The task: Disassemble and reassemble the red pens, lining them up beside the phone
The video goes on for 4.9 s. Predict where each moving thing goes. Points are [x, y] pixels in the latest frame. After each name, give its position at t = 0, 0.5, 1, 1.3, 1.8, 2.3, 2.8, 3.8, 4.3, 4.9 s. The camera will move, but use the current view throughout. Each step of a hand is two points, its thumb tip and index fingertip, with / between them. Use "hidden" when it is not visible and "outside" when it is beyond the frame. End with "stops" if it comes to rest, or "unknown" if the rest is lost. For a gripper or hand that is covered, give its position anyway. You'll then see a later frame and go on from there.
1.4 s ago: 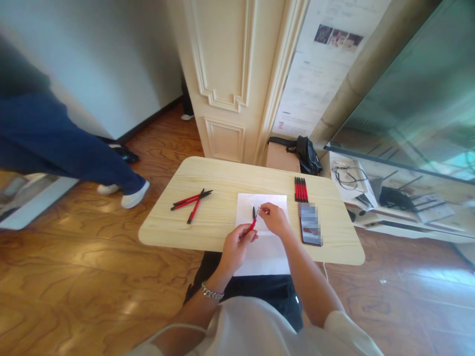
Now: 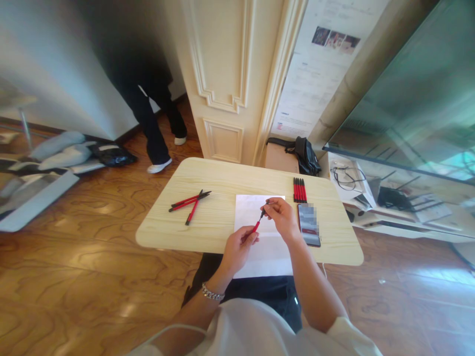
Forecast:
red pen with black ends: [253, 230] [259, 234] [263, 237] [263, 237] [260, 233] [261, 233] [261, 235] [260, 234] [253, 219] [290, 219]
black pen tip section: [263, 212] [265, 213] [267, 216] [268, 216] [267, 219] [266, 218] [266, 223] [265, 224] hidden hidden
left hand: [257, 234]/[259, 230] [260, 235]/[265, 235] [263, 240]/[267, 242] [263, 240]/[267, 240] [264, 237]/[262, 237] [264, 238]/[262, 238] [264, 237]/[264, 239] [264, 239]/[263, 239] [260, 223]/[258, 221] [260, 235]/[258, 223]
right hand: [267, 206]/[268, 203] [268, 214]/[266, 209] [269, 218]/[264, 215] [269, 218]/[266, 216] [270, 214]/[265, 211] [269, 214]/[265, 215] [268, 216]/[266, 219] [267, 216]/[263, 219] [270, 222]/[268, 221] [308, 203]/[297, 204]

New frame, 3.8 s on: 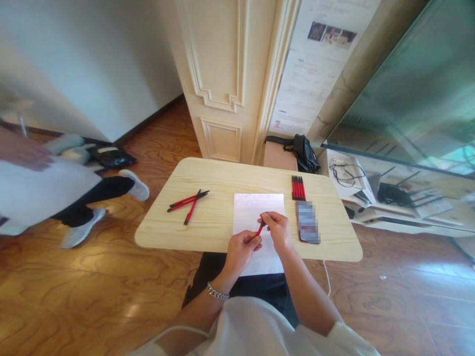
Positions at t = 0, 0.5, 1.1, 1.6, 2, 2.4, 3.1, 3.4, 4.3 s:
red pen with black ends: [258, 232] [251, 218] [288, 217] [288, 216] [289, 215] [295, 218] [288, 197] [291, 202] [295, 200]
left hand: [262, 237]/[261, 237] [257, 221]/[255, 219] [258, 233]/[255, 222] [256, 233]/[254, 223] [258, 234]/[256, 225] [262, 227]/[262, 221] [268, 215]/[270, 205] stops
right hand: [265, 214]/[261, 217] [267, 220]/[265, 220] [305, 201]/[294, 202] [305, 198]/[297, 201] [307, 198]/[298, 201] [310, 200]/[305, 201] [296, 194]/[289, 196] [283, 197]/[281, 198] [289, 195]/[285, 198]

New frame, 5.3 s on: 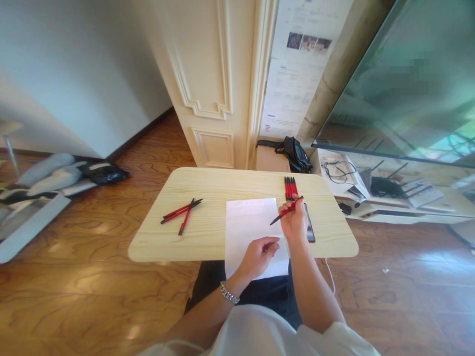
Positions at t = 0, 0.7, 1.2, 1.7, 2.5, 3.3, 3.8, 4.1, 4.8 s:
red pen with black ends: [286, 211] [277, 225] [303, 191] [298, 189] stops
red pen with black ends: [180, 211] [180, 211] [180, 211] [180, 211] [180, 211] [176, 212] [253, 232] [256, 227] [256, 226]
left hand: [277, 245]/[280, 240] [277, 224]/[279, 227] [271, 236]/[271, 231] [267, 236]/[267, 232] [206, 225]/[207, 222] [177, 217]/[178, 217] [255, 235]/[258, 237] [251, 236]/[252, 233] [247, 238]/[249, 235]
right hand: [302, 198]/[297, 199] [281, 233]/[278, 230] [303, 192]/[304, 192] [299, 191]/[300, 192] [294, 190]/[291, 195] [271, 217]/[267, 217] [254, 226]/[252, 225] [255, 221]/[254, 221] [259, 221]/[260, 225]

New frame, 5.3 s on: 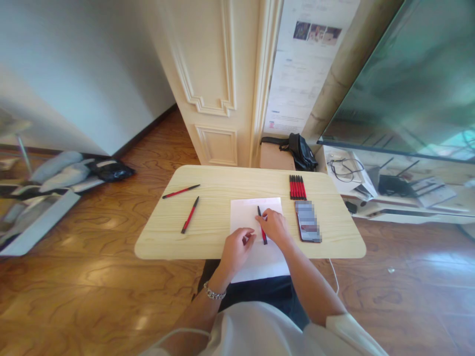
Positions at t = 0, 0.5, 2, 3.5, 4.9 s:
red pen with black ends: [262, 225] [261, 227] [260, 241] [258, 241] [251, 251]
black pen tip section: hidden [259, 208] [262, 221] [261, 220] [249, 220]
left hand: [254, 236]/[255, 232] [257, 229]/[261, 229] [260, 233]/[266, 234] [261, 236]/[262, 229] [255, 240]/[256, 234]

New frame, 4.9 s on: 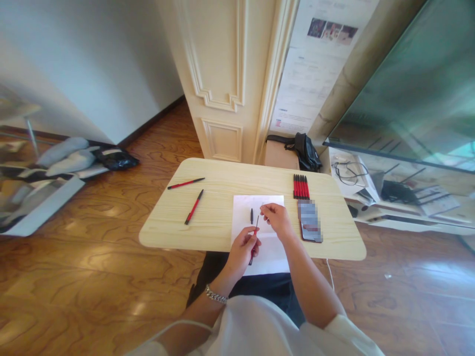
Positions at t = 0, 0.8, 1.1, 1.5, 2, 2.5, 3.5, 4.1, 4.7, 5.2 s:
red pen with black ends: [253, 246] [254, 245] [254, 246] [255, 246] [258, 247] [259, 247] [263, 239] [275, 220] [278, 214] [278, 211]
thin pen ink refill: [258, 222] [260, 219] [269, 213] [267, 219] [272, 211] stops
left hand: [257, 235]/[258, 230] [259, 235]/[259, 230] [259, 236]/[260, 231] [257, 233]/[260, 233] [261, 231]/[262, 239] [261, 233]/[263, 239] [263, 229]/[264, 231] [260, 243]/[263, 240] [263, 236]/[264, 234] [267, 241]/[265, 237]
right hand: [261, 209]/[260, 214] [262, 218]/[260, 221] [269, 211]/[269, 216] [265, 213]/[265, 217] [263, 224]/[257, 225] [263, 224]/[259, 223] [265, 236]/[264, 233] [276, 216]/[276, 215] [286, 212]/[283, 213] [275, 206]/[278, 208]

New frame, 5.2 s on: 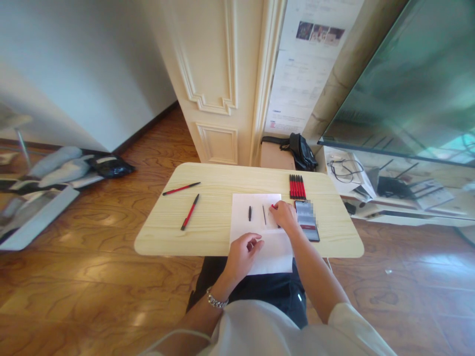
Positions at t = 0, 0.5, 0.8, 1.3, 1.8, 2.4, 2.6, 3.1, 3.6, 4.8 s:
red pen with black ends: [275, 212] [263, 224] [255, 233] [252, 231] [254, 232] [252, 232] [251, 231] [253, 233] [253, 233] [246, 232]
thin pen ink refill: [264, 215] [264, 215] [264, 215] [264, 215] [264, 215] [264, 215] [262, 212] [263, 205] [254, 213] [240, 217]
left hand: [264, 243]/[262, 239] [263, 232]/[263, 225] [257, 232]/[259, 232] [255, 232]/[257, 232] [258, 233]/[260, 230] [256, 233]/[257, 230] [255, 232]/[257, 230] [258, 234]/[258, 228] [257, 234]/[258, 228] [251, 234]/[252, 230]
right hand: [272, 207]/[275, 209] [267, 218]/[264, 218] [268, 214]/[265, 212] [268, 212]/[267, 213] [263, 219]/[261, 217] [266, 214]/[265, 212] [263, 212]/[267, 213] [272, 203]/[269, 200] [264, 214]/[262, 213] [258, 215]/[256, 213]

